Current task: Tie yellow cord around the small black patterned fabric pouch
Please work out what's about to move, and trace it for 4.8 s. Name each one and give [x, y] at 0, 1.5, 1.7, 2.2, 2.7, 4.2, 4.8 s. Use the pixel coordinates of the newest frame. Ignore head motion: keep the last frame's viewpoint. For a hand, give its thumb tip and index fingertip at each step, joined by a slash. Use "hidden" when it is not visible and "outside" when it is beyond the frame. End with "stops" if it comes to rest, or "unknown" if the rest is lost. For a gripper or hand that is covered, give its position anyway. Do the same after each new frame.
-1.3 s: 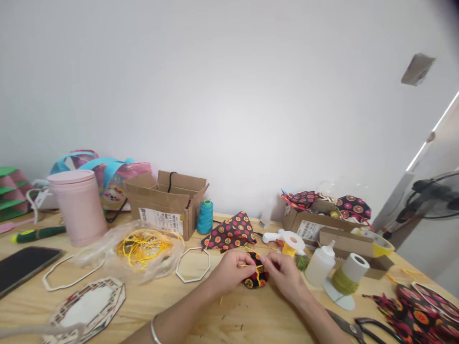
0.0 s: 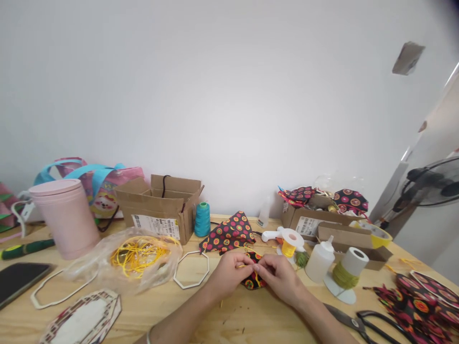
right hand: [255, 264]/[258, 275] [258, 257]/[267, 274] [260, 257]/[272, 273] [268, 251]/[265, 267] [268, 254]/[269, 268] [257, 260]/[254, 268] [256, 263]/[253, 273]

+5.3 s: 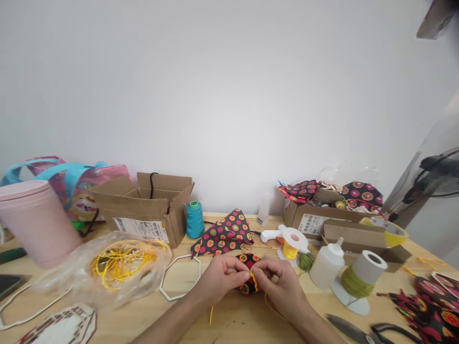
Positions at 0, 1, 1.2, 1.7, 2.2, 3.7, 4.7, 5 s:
right hand: [253, 268]/[250, 278] [258, 260]/[259, 272] [262, 254]/[255, 268] [262, 259]/[253, 265] [269, 251]/[268, 258] [250, 277]/[247, 282] [250, 282]/[251, 290] [251, 282]/[252, 292]

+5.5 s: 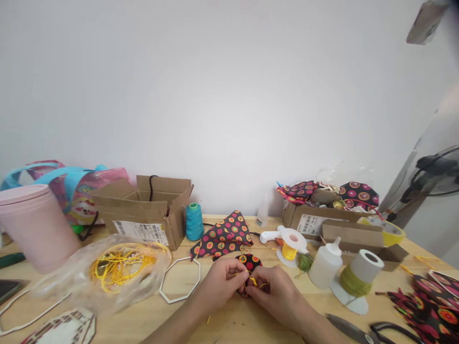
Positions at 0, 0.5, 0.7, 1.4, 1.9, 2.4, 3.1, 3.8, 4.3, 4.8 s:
left hand: [251, 272]/[249, 281] [252, 273]/[251, 281] [252, 277]/[250, 284] [251, 270]/[248, 279] [251, 269]/[247, 280] [250, 270]/[247, 274] [246, 275]/[246, 269] [252, 282]/[250, 271] [253, 282]/[249, 272] [250, 274]/[247, 269]
right hand: [250, 285]/[252, 293] [251, 288]/[254, 295] [250, 292]/[256, 298] [249, 282]/[253, 292] [253, 264]/[254, 276] [250, 275]/[250, 289] [249, 281]/[244, 287] [249, 276]/[244, 293] [254, 280]/[257, 285] [315, 255]/[321, 329]

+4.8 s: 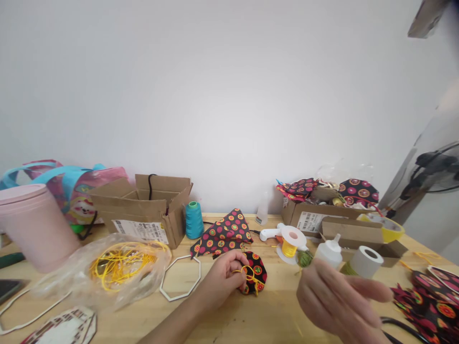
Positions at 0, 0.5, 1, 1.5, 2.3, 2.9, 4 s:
left hand: [250, 272]/[247, 267] [250, 275]/[249, 267] [247, 274]/[250, 263] [248, 276]/[250, 266] [249, 283]/[254, 275] [247, 288]/[258, 280] [250, 277]/[253, 274]
right hand: [315, 252]/[321, 325] [245, 279]/[247, 281] [250, 284]/[248, 276] [252, 281]/[253, 290] [255, 287]/[258, 292] [253, 297]/[252, 293] [257, 284]/[260, 289]

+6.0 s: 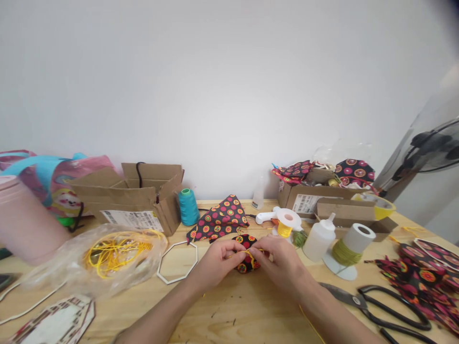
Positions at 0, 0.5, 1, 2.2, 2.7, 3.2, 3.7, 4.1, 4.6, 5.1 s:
left hand: [248, 252]/[249, 258] [248, 253]/[249, 259] [248, 256]/[249, 261] [253, 265]/[255, 267] [249, 256]/[252, 263] [248, 254]/[251, 262] [250, 259]/[252, 269] [253, 261]/[255, 270] [252, 264]/[254, 274] [251, 255]/[251, 270]
right hand: [253, 248]/[255, 261] [254, 247]/[260, 262] [258, 255]/[262, 268] [246, 263]/[255, 275] [250, 255]/[261, 271] [255, 248]/[267, 265] [252, 252]/[264, 270] [252, 253]/[263, 271] [252, 257]/[263, 273] [256, 248]/[259, 261]

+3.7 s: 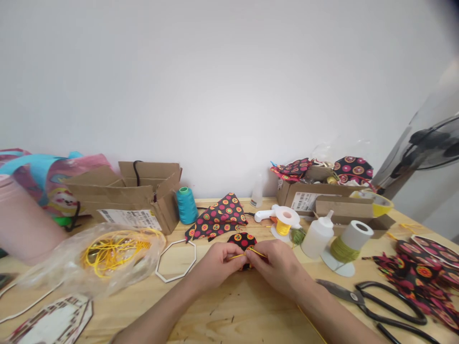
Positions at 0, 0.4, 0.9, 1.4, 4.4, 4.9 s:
right hand: [250, 250]/[262, 268] [250, 251]/[261, 269] [250, 255]/[262, 270] [254, 246]/[257, 258] unknown

